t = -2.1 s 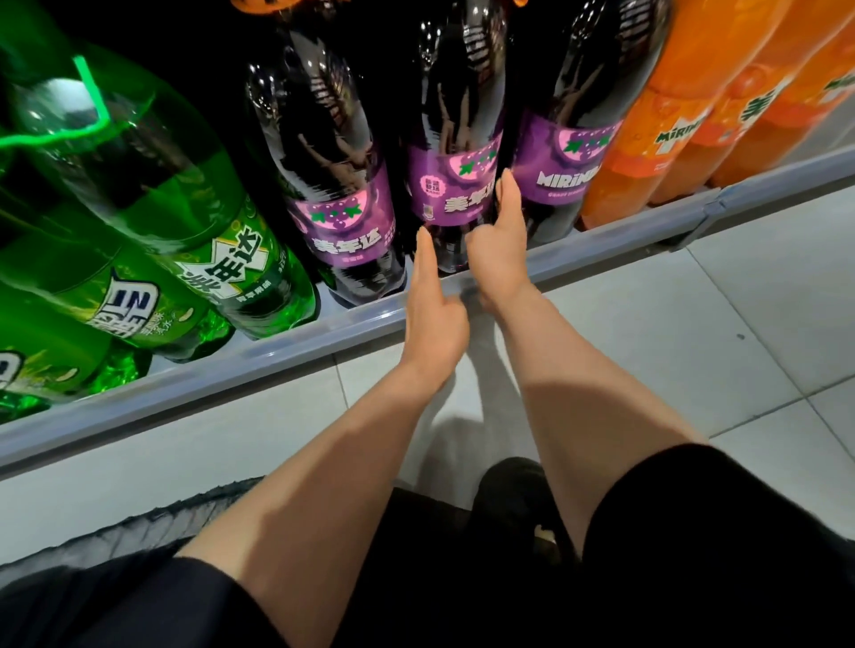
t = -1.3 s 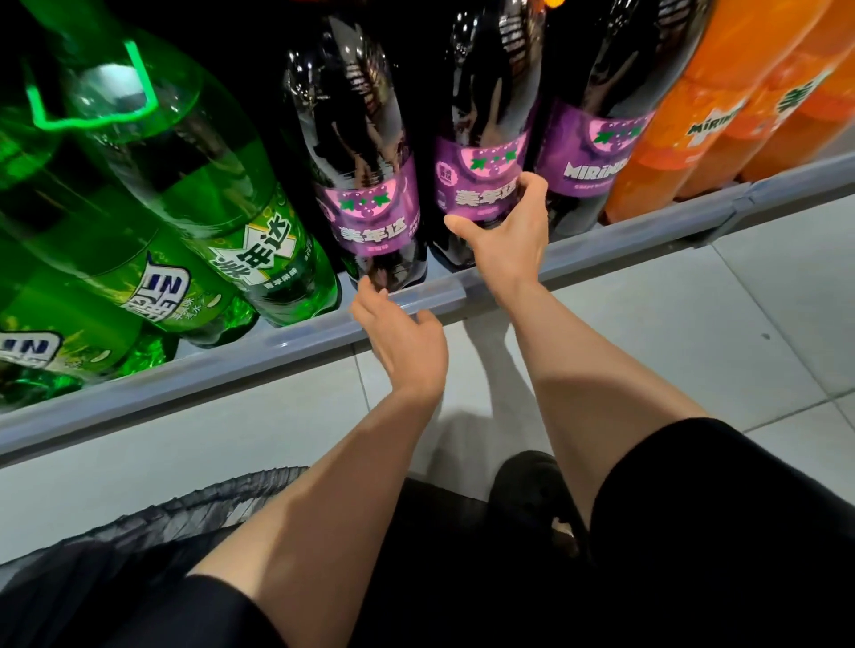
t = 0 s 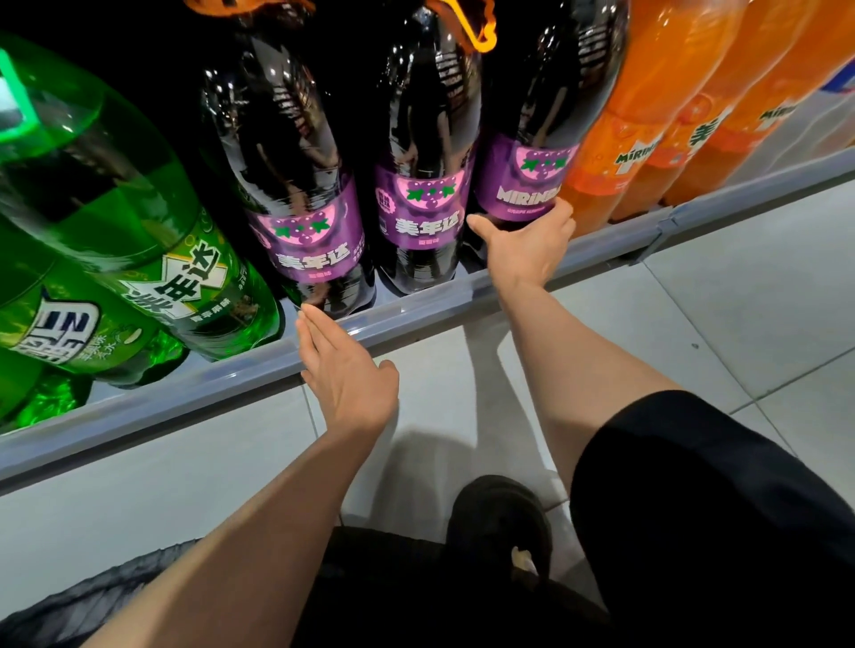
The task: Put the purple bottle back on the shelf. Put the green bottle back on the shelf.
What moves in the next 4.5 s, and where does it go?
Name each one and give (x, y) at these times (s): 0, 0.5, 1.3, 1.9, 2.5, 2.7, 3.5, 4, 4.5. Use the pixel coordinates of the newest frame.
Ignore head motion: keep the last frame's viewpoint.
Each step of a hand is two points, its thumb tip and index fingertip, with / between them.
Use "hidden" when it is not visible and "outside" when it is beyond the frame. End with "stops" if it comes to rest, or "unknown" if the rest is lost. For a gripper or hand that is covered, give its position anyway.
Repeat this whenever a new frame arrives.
large purple Mirinda bottle: (545, 118) (533, 119) (533, 113) (538, 117) (534, 117) (535, 119) (508, 174) stops
large green Mirinda bottle: (114, 220) (114, 220) (114, 220) (114, 220) (114, 220) (114, 220) (114, 220) (114, 220) (172, 192)
large green soda bottle with yellow handle: (47, 314) (47, 314) (47, 314) (47, 314) (47, 314) (47, 314) (47, 314) (47, 314) outside
left hand: (375, 360)/(300, 307) (379, 359)/(318, 308) (489, 317)/(483, 223) (502, 291)/(484, 215) (493, 305)/(492, 240) (493, 308)/(491, 243) (351, 392)/(346, 342) (66, 397)/outside (139, 333)/(22, 348)
right hand: (475, 211)/(549, 200) (468, 209)/(543, 203) (479, 222)/(537, 189) (496, 245)/(539, 184) (482, 237)/(523, 189) (480, 229)/(529, 192) (403, 304)/(440, 279) (175, 344)/(267, 278) (147, 332)/(255, 273)

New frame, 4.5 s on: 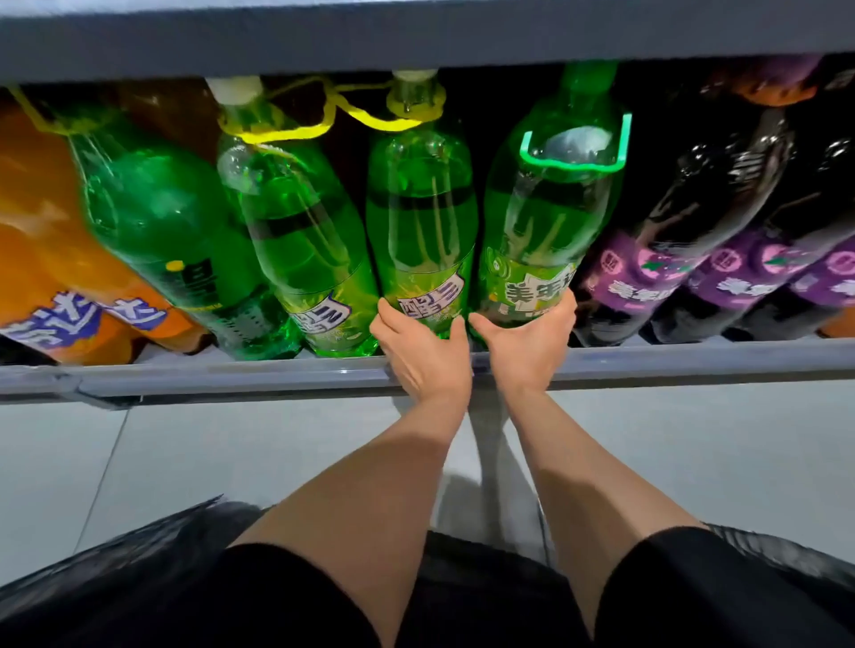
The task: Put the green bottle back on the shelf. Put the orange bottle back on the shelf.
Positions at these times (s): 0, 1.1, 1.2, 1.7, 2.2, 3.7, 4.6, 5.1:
large green Mirinda bottle: (548, 214) (557, 217) (556, 215) (543, 240) stops
large green soda bottle with yellow handle: (422, 214) (419, 214) (422, 214) (428, 219) (434, 223) (405, 295) stops
large green soda bottle with yellow handle: (297, 234) (297, 234) (297, 234) (305, 232) (305, 229) (290, 264) stops
large orange Fanta bottle: (33, 294) (33, 294) (33, 294) (33, 294) (33, 294) (33, 294) (11, 234) (14, 229)
large orange Fanta bottle: (100, 267) (100, 267) (100, 267) (100, 267) (100, 267) (100, 267) (134, 219) (119, 225)
left hand: (459, 313)/(380, 300) (474, 292)/(395, 308) (472, 309)/(396, 317) (368, 350)/(288, 325) (371, 331)/(290, 313) outside (95, 338)/(26, 313) (91, 338)/(26, 309)
right hand: (466, 313)/(553, 288) (477, 316)/(556, 292) (477, 316)/(563, 293) (379, 321)/(473, 294) (380, 303)/(465, 289) (88, 368)/(159, 341) (109, 309)/(203, 296) (96, 325)/(181, 312)

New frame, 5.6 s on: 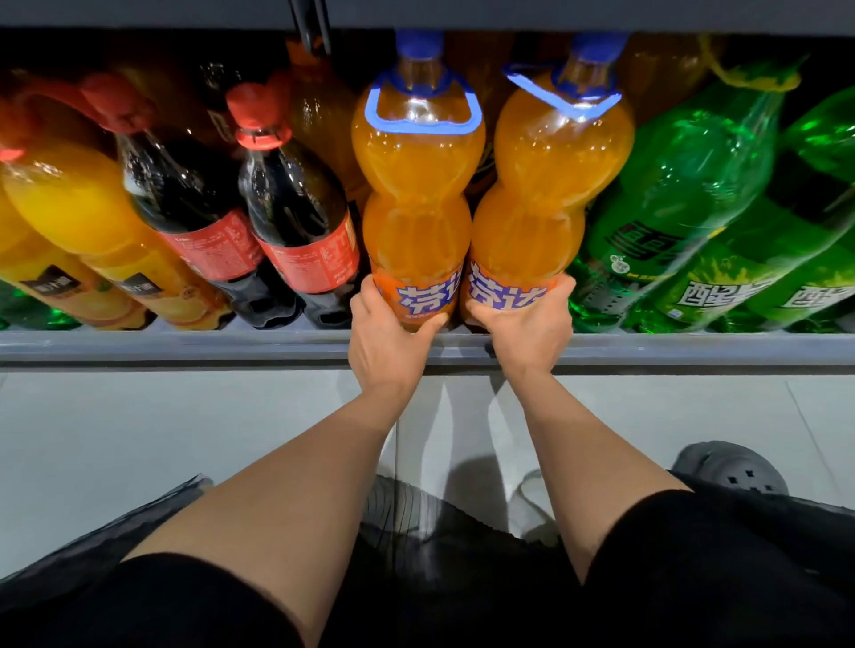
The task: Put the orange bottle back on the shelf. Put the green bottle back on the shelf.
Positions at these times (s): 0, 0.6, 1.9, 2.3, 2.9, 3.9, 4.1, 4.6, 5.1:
large orange Fanta bottle: (541, 194) (540, 196) (558, 202) stops
left hand: (444, 310)/(370, 274) (462, 284)/(367, 265) outside unknown
right hand: (468, 297)/(541, 282) (465, 295)/(545, 283) outside outside outside outside outside outside outside

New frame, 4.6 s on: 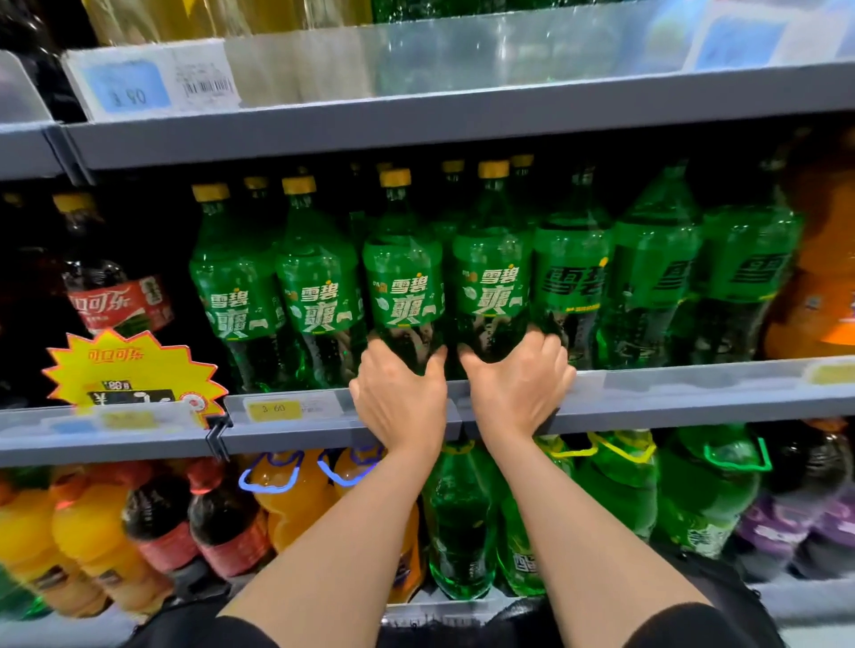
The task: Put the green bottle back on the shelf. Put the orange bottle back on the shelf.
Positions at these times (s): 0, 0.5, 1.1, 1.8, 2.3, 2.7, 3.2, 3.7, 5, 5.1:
small orange Fanta bottle with yellow cap: (822, 274) (822, 274) (822, 274) (822, 274) (822, 274) (822, 274) (822, 274) (851, 244) outside outside
left hand: (438, 346)/(392, 359) (530, 365)/(495, 335) (604, 347)/(532, 325) (583, 345)/(526, 332) (663, 409)/(658, 363) (739, 449)/(722, 390) outside/(847, 334) outside/(780, 290) outside/(796, 314) outside/(798, 313)
right hand: (463, 345)/(526, 343) (574, 332)/(605, 331) (614, 340)/(668, 341) (654, 331)/(694, 340) (691, 338)/(761, 327) (768, 418)/(847, 398) outside outside outside outside

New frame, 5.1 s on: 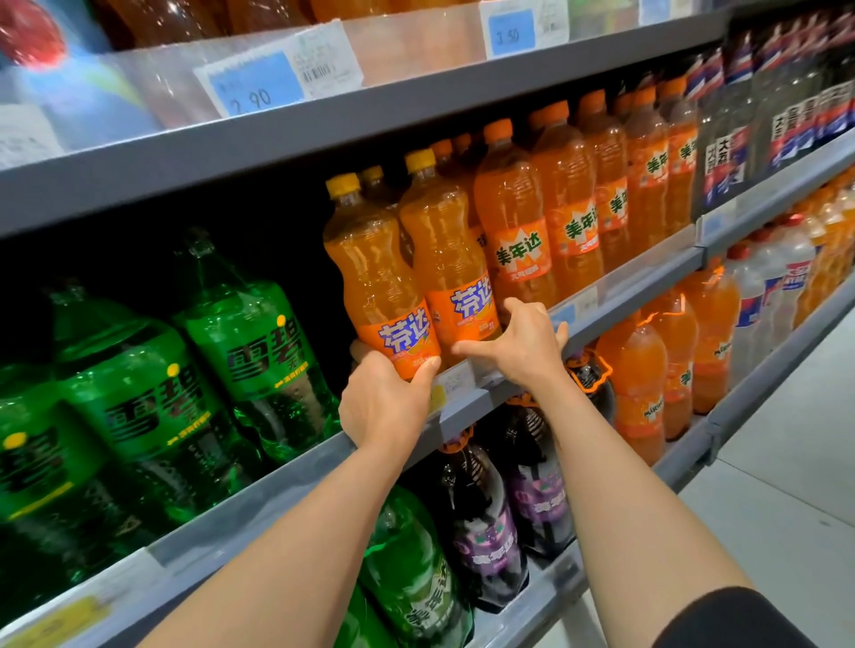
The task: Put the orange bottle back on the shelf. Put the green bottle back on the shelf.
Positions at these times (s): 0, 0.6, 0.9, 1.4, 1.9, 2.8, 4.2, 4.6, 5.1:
green Sprite bottle with black cap: (136, 398) (136, 398) (136, 398) (152, 385) (173, 380) (164, 390) stops
green Sprite bottle with black cap: (254, 350) (254, 350) (254, 350) (276, 335) (295, 329) (279, 343) stops
left hand: (432, 354)/(376, 358) (373, 436)/(331, 395) (200, 492)/(101, 483) (228, 457)/(158, 487) (238, 450)/(176, 478) outside outside outside outside
right hand: (453, 337)/(499, 310) (421, 345)/(465, 318) (252, 443)/(331, 371) (281, 432)/(344, 390) (293, 425)/(357, 379) (59, 542)/(140, 484) outside outside outside

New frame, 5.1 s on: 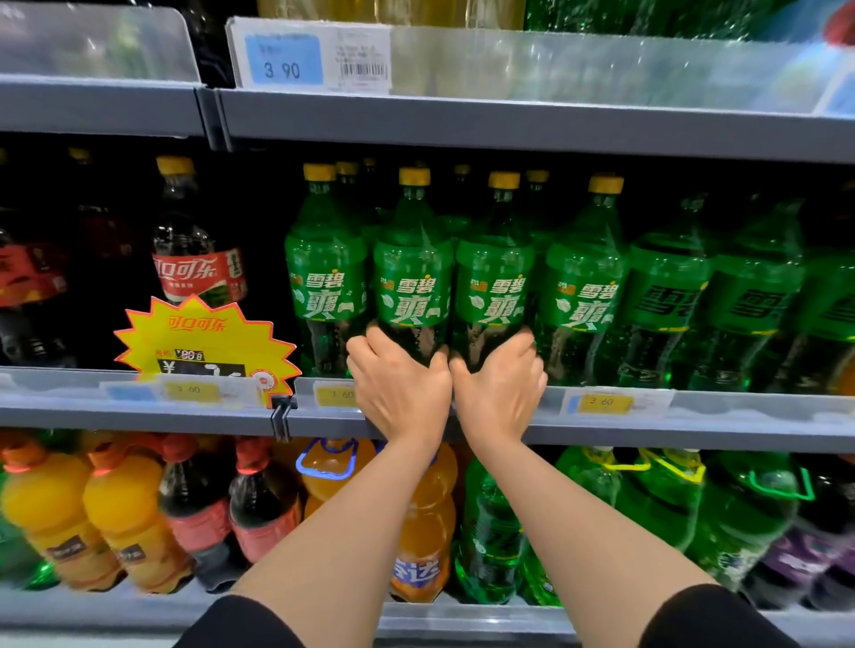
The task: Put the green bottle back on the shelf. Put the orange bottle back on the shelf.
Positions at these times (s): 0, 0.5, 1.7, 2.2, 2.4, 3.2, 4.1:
green Sprite bottle with yellow cap: (493, 278) (495, 281) (528, 286) hidden hidden hidden hidden
left hand: (440, 349)/(376, 333) (368, 347)/(295, 334) (837, 419)/(796, 368) outside outside outside outside
right hand: (458, 351)/(515, 339) (462, 361)/(517, 342) outside outside outside outside outside

